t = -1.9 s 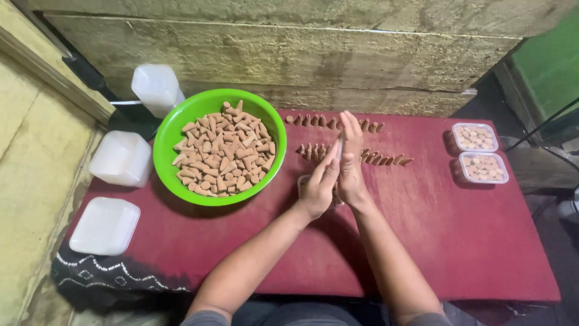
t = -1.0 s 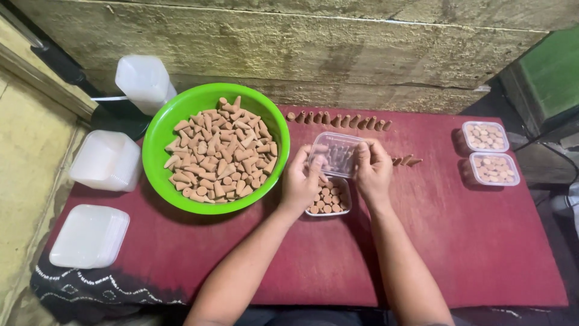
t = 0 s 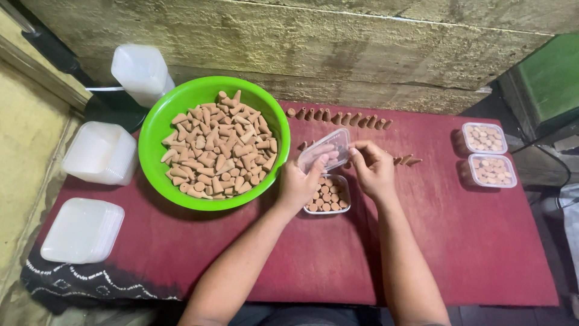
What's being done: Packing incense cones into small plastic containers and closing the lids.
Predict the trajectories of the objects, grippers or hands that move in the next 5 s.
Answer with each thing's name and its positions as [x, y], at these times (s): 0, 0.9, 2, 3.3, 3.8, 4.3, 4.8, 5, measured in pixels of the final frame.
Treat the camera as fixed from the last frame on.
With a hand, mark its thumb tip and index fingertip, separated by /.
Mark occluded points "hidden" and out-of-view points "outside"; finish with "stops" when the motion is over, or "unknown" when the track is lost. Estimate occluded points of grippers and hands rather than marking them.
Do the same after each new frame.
clear plastic lid: [325, 152] [338, 145] [327, 157] [327, 158] [327, 169] [325, 155] [317, 150] [317, 148]
left hand: [326, 156]/[332, 148] [331, 160]/[322, 132] [326, 158]/[329, 150] [327, 159]/[334, 149] [324, 167]/[335, 160] [335, 162]/[337, 152] [320, 154]/[321, 146] [317, 153]/[322, 148]
right hand: [352, 149]/[347, 147] [365, 143]/[363, 143] [349, 151]/[341, 154] [354, 145]/[347, 150] [352, 152]/[346, 154] [350, 146]/[347, 146] [347, 151]/[341, 151] [351, 157]/[347, 149]

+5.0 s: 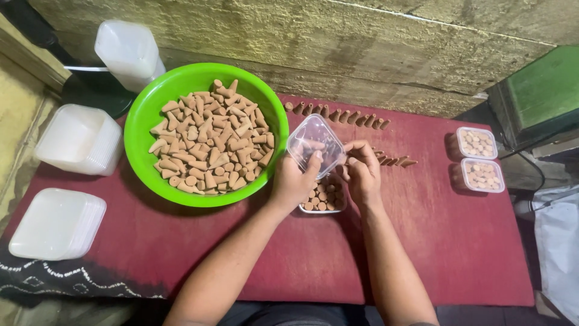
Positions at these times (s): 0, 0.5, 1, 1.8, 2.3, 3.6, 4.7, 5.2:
clear plastic lid: [316, 147] [321, 150] [329, 160] [330, 163] [327, 167] [343, 147] [335, 167] [330, 162]
left hand: [317, 153]/[322, 147] [318, 153]/[328, 149] [326, 161]/[334, 161] [318, 151]/[325, 147] [317, 150]/[323, 140] [319, 152]/[320, 149] [304, 147]/[338, 137] [308, 150]/[336, 138]
right hand: [350, 158]/[346, 149] [344, 154]/[337, 156] [353, 151]/[346, 159] [358, 147]/[349, 156] [355, 151]/[348, 166] [353, 152]/[351, 139] [331, 212]/[318, 194] [338, 192]/[334, 180]

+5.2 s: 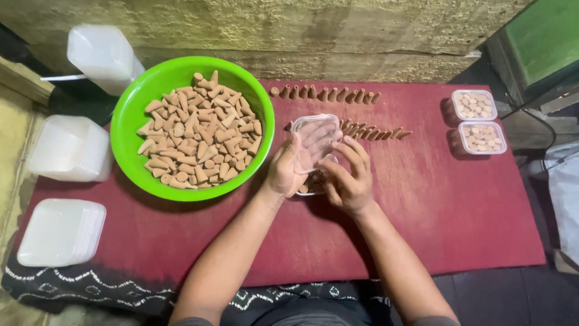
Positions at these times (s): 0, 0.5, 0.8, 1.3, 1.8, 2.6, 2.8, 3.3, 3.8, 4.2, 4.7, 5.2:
clear plastic lid: [316, 142] [311, 139] [310, 139] [317, 140] [306, 130] [308, 133] [309, 134] [305, 128] [310, 129] [303, 126] [331, 153] [310, 174]
left hand: [291, 132]/[320, 116] [286, 129]/[317, 114] [285, 130]/[315, 115] [297, 132]/[324, 114] [279, 127]/[304, 106] [285, 130]/[310, 111] [285, 130]/[309, 111] [279, 127]/[301, 107] [284, 130]/[307, 109] [280, 122]/[301, 105] [307, 158]/[301, 129] [295, 181]/[295, 153]
right hand: [328, 172]/[322, 160] [323, 167]/[324, 138] [321, 165]/[324, 137] [315, 169]/[326, 133] [306, 185]/[304, 151] [309, 166]/[310, 135] [308, 168]/[308, 138] [304, 185]/[296, 160] [305, 178]/[304, 147] [298, 168]/[291, 137] [361, 143]/[354, 130] [331, 159]/[323, 151]

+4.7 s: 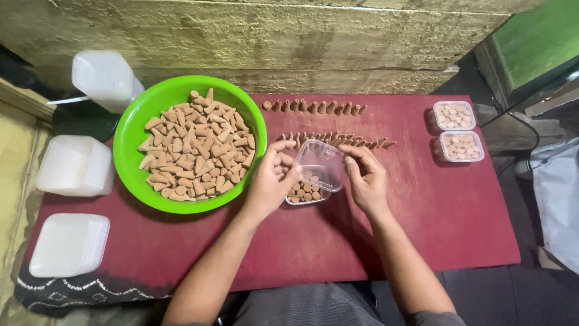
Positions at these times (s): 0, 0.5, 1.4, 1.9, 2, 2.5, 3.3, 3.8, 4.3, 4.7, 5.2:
clear plastic lid: [319, 166] [302, 184] [302, 183] [303, 184] [305, 184] [310, 185] [310, 185] [306, 182] [308, 182] [312, 179] [305, 164]
left hand: [298, 170]/[292, 143] [288, 190]/[288, 164] [284, 185]/[294, 161] [288, 188]/[296, 162] [296, 190]/[306, 165] [305, 200]/[309, 164] [306, 200]/[311, 163] [309, 207]/[308, 161] [312, 203]/[307, 162] [314, 207]/[315, 165] [298, 172]/[306, 158]
right hand: [347, 156]/[341, 144] [321, 169]/[313, 161] [320, 169]/[312, 163] [322, 175]/[316, 172] [323, 174]/[314, 171] [325, 173]/[320, 160] [326, 172]/[321, 163] [323, 169]/[322, 157] [327, 174]/[322, 160] [312, 199]/[323, 152] [314, 201]/[333, 148]

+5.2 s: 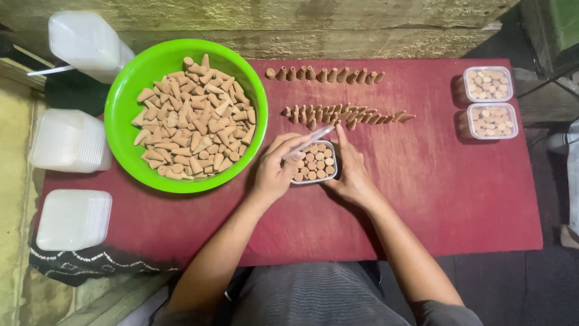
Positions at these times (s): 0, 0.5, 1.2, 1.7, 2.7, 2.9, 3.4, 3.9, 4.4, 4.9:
clear plastic lid: [308, 142] [269, 171] [264, 155] [264, 155] [264, 155] [264, 155] [264, 155] [264, 155] [268, 163] [267, 163]
left hand: [300, 152]/[309, 136] [288, 201]/[281, 163] [302, 178]/[306, 149] [298, 172]/[306, 151] [307, 181]/[317, 140] [305, 181]/[319, 144] [305, 181]/[318, 145] [305, 180]/[317, 143] [279, 203]/[272, 169] [267, 190]/[260, 189]
right hand: [318, 181]/[340, 124] [310, 199]/[311, 139] [318, 185]/[306, 143] [315, 184]/[311, 151] [319, 185]/[317, 150] [319, 185]/[313, 148] [319, 184]/[309, 143] [307, 165]/[307, 139] [350, 154]/[343, 144] [339, 157]/[334, 153]

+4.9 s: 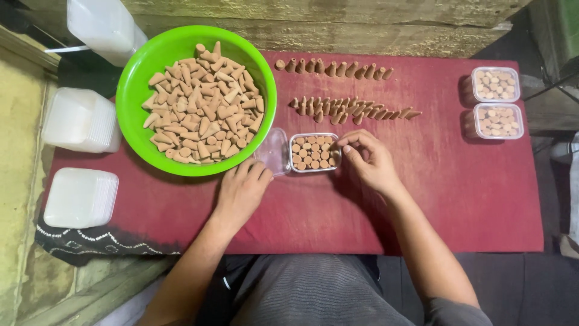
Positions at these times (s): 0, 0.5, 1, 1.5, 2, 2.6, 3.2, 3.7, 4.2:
clear plastic lid: [272, 152] [272, 167] [305, 170] [315, 160] [323, 151] [324, 145] [320, 155] [315, 149] [312, 152]
left hand: [271, 178]/[265, 177] [276, 193]/[270, 189] [303, 202]/[298, 175] [329, 155]/[315, 90] [308, 148]/[313, 141] [289, 138]/[293, 124] [300, 149]/[315, 126] [297, 139]/[302, 130] [292, 143]/[303, 131]
right hand: [344, 147]/[339, 143] [327, 166]/[320, 162] [310, 186]/[317, 179] [347, 165]/[342, 94] [378, 97]/[368, 105] [343, 138]/[338, 117] [342, 141]/[365, 103] [331, 136]/[327, 127] [333, 140]/[323, 133]

